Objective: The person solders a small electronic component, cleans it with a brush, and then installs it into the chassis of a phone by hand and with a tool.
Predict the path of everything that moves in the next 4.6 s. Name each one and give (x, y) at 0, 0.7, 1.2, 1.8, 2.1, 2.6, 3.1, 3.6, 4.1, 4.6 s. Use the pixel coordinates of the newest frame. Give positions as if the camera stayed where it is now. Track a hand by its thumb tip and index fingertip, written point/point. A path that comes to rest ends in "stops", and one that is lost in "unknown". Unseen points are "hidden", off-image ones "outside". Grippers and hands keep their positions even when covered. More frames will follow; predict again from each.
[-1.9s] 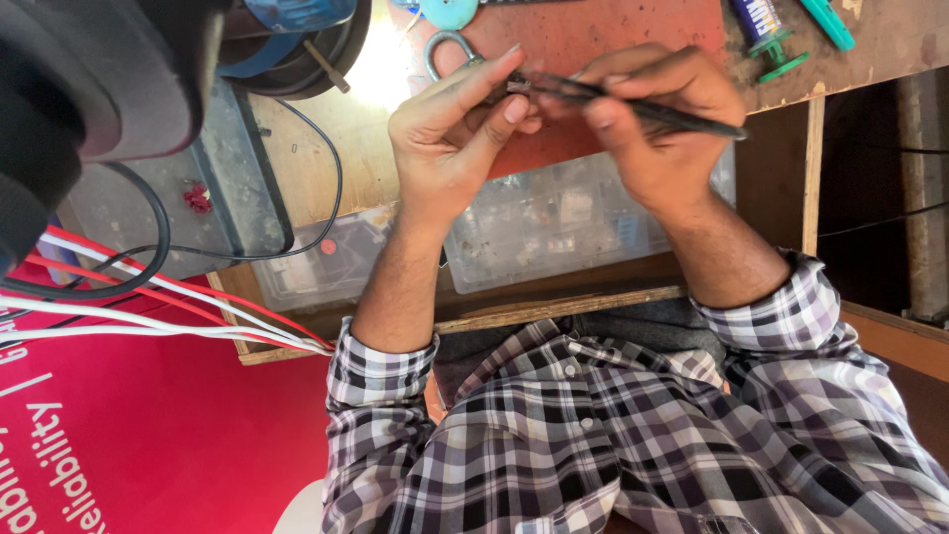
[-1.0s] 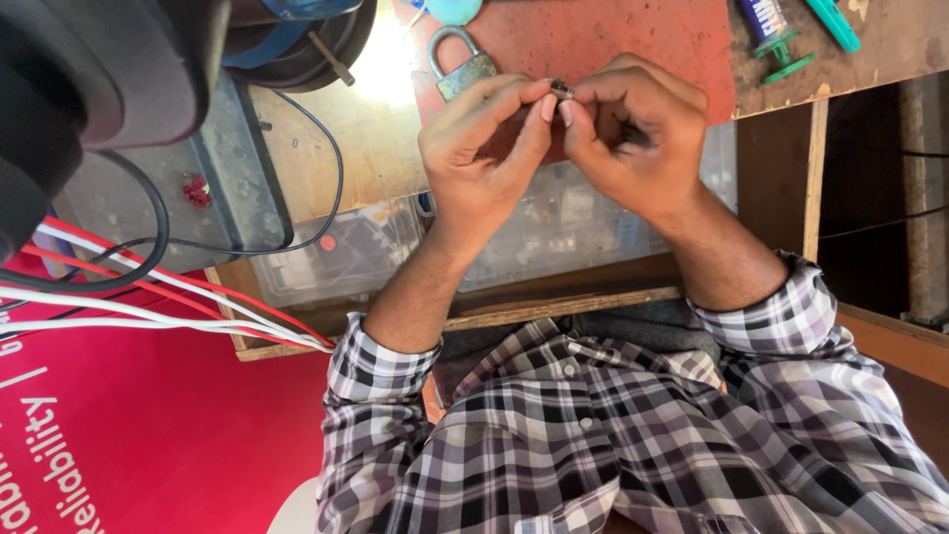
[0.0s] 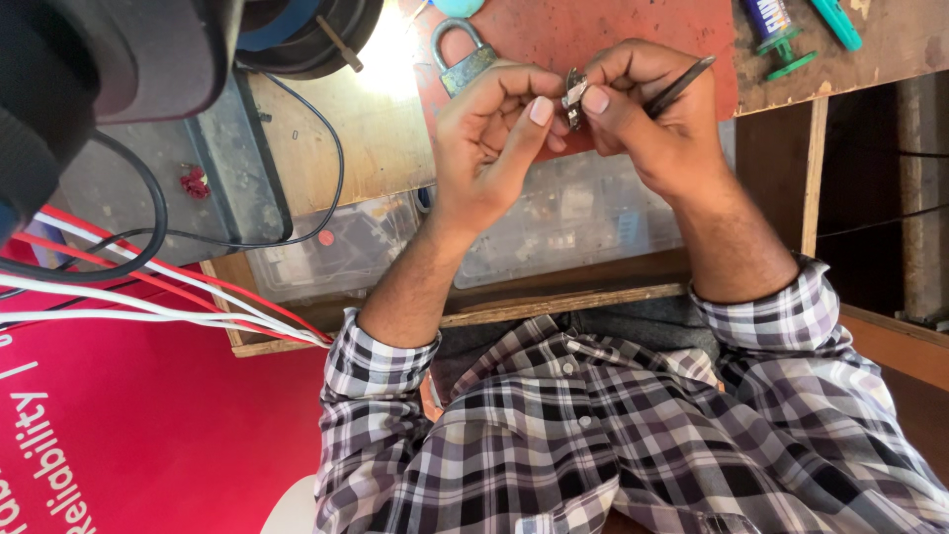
small circuit board: (572, 98) (574, 78) (557, 71) (577, 72) (573, 83) (571, 90) (579, 95) (574, 83) (567, 101) (546, 102)
black tweezers: (670, 93) (626, 179) (776, 16) (728, 51) (729, 54) (707, 44) (678, 38) (675, 102) (613, 131) (570, 145)
left hand: (541, 109)/(555, 93) (560, 116)/(558, 75) (528, 86)/(526, 44) (550, 104)/(549, 58) (555, 108)/(558, 63) (554, 114)/(557, 69) (559, 122)/(565, 79) (544, 109)/(552, 76) (539, 99)/(546, 75) (520, 91)/(527, 95)
right hand: (597, 99)/(592, 99) (576, 93)/(594, 79) (772, 40)/(751, 18) (704, 75)/(736, 31) (706, 76)/(734, 31) (698, 53)/(710, 27) (698, 35)/(679, 45) (638, 71)/(638, 45) (605, 98)/(596, 94) (582, 130)/(567, 117)

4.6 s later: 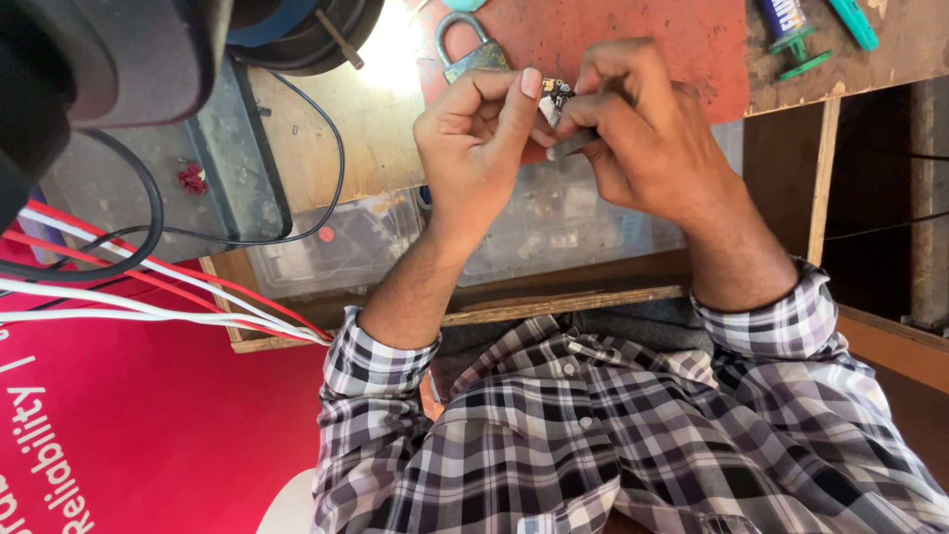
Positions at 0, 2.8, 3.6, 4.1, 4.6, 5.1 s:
small circuit board: (555, 98) hidden (714, 20) (679, 32) (596, 67) (600, 73)
opened smartphone: hidden hidden (537, 137) (566, 150) (563, 157) (560, 156)
right hand: (590, 127)/(576, 113) outside outside/(750, 1) (720, 22)/(731, 8) (617, 62)/(615, 44) (598, 82)/(603, 50)

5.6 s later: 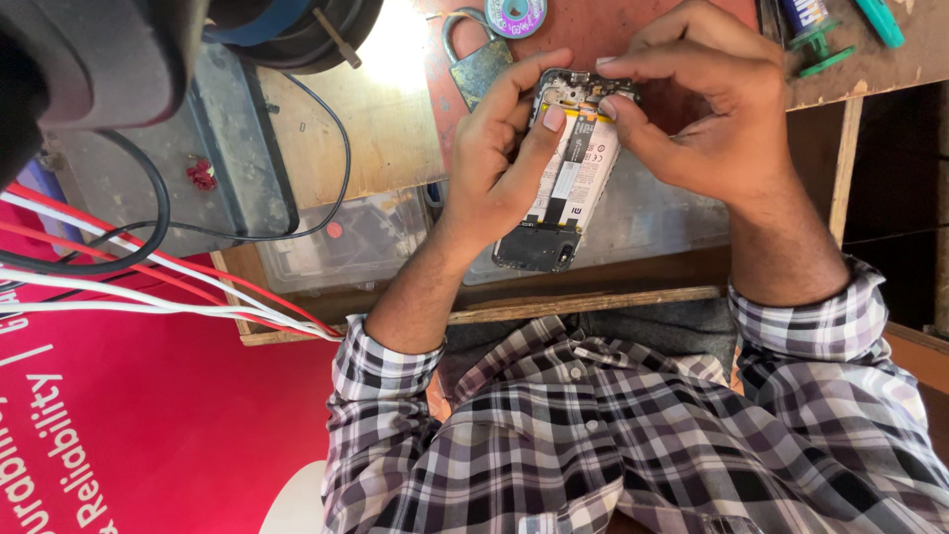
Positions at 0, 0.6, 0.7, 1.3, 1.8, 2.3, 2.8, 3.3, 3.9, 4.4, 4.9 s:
small circuit board: (598, 89) (594, 93) (595, 92) (598, 92) (599, 81) (614, 66) (667, 78) (646, 71) (594, 86) (591, 91) (591, 95)
right hand: (611, 95)/(609, 67) (609, 102)/(604, 75) (607, 103)/(603, 72) (609, 100)/(607, 72) (623, 82)/(625, 71) (643, 66)/(625, 59) (683, 83)/(675, 56) (643, 86)/(645, 41) (617, 94)/(618, 69) (622, 101)/(625, 82) (611, 100)/(621, 78)

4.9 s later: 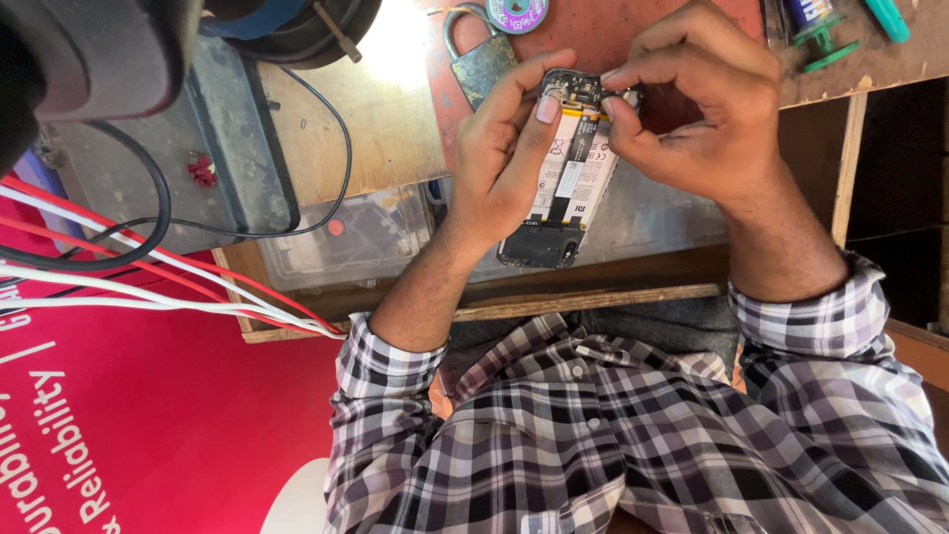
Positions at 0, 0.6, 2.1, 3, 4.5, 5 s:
small circuit board: (590, 92) (592, 107) (593, 118) (583, 111) (582, 109) (578, 117)
opened smartphone: (565, 171) (570, 181) (578, 187) stops
left hand: (551, 109)/(563, 64) (559, 109)/(573, 92) (574, 124)/(589, 104) (575, 127)/(584, 88) (571, 128)/(577, 87) (570, 130)/(577, 109)
right hand: (610, 96)/(620, 74) (611, 114)/(609, 78) (602, 117)/(605, 97) (595, 122)/(613, 104) (613, 110)/(625, 94) (601, 125)/(615, 103)

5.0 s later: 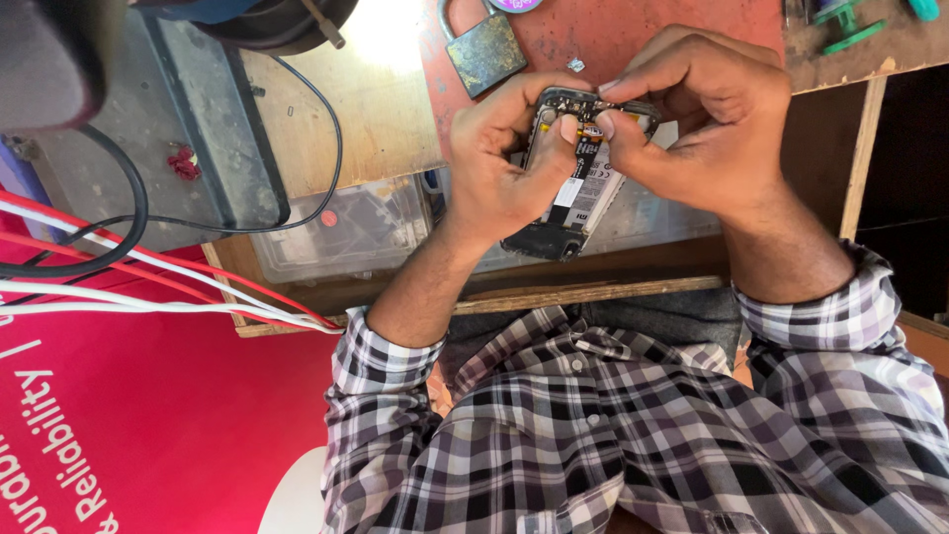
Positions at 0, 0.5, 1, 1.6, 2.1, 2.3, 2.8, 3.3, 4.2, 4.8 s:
small circuit board: (580, 105) (579, 105) (583, 97) (591, 95) (571, 97) (571, 99) (607, 138) (612, 140) (621, 141) (595, 114)
opened smartphone: (578, 175) (574, 180) (587, 166) (587, 170) (570, 178) (569, 179) (600, 168) (608, 163) (616, 161) (597, 173)
left hand: (571, 119)/(578, 96) (573, 120)/(584, 98) (578, 129)/(583, 73) (579, 133)/(585, 62) (547, 114)/(567, 58) (549, 111)/(573, 61) (581, 150)/(589, 100) (591, 153)/(594, 104) (603, 156)/(605, 109) (571, 124)/(583, 76)
right hand: (604, 114)/(618, 90) (608, 120)/(620, 104) (614, 112)/(632, 83) (597, 110)/(627, 66) (592, 121)/(586, 102) (586, 122)/(581, 109) (612, 141)/(622, 89) (606, 150)/(622, 93) (610, 146)/(629, 95) (642, 113)/(620, 56)

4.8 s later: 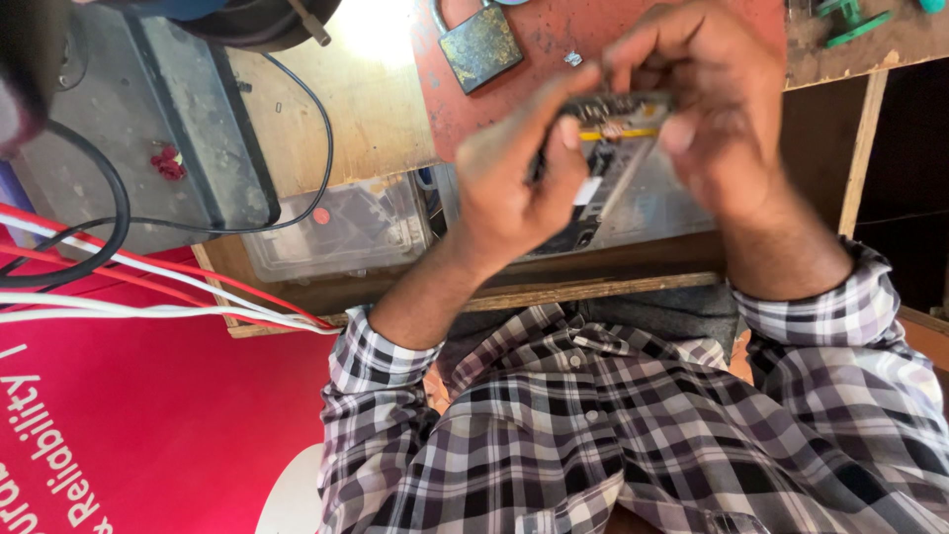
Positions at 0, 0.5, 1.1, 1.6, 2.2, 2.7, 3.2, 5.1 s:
small circuit board: (596, 108) (584, 91) (592, 74) hidden hidden hidden hidden hidden
opened smartphone: (598, 169) (586, 166) (580, 155) (636, 90) (751, 13) (721, 6) (699, 16) (577, 37)
metal padlock: (479, 43) (479, 43) (479, 43) (480, 45) (400, 28) (346, 17) stops
left hand: (571, 118)/(584, 69) (571, 109)/(573, 54) (579, 96)/(584, 86) (538, 61)/outside (376, 19)/(340, 23) (502, 61)/(491, 31) outside (610, 84)/(612, 7)
right hand: (645, 108)/(622, 48) (617, 100)/(619, 88) (610, 95)/(615, 89) outside outside outside outside (778, 2)/outside

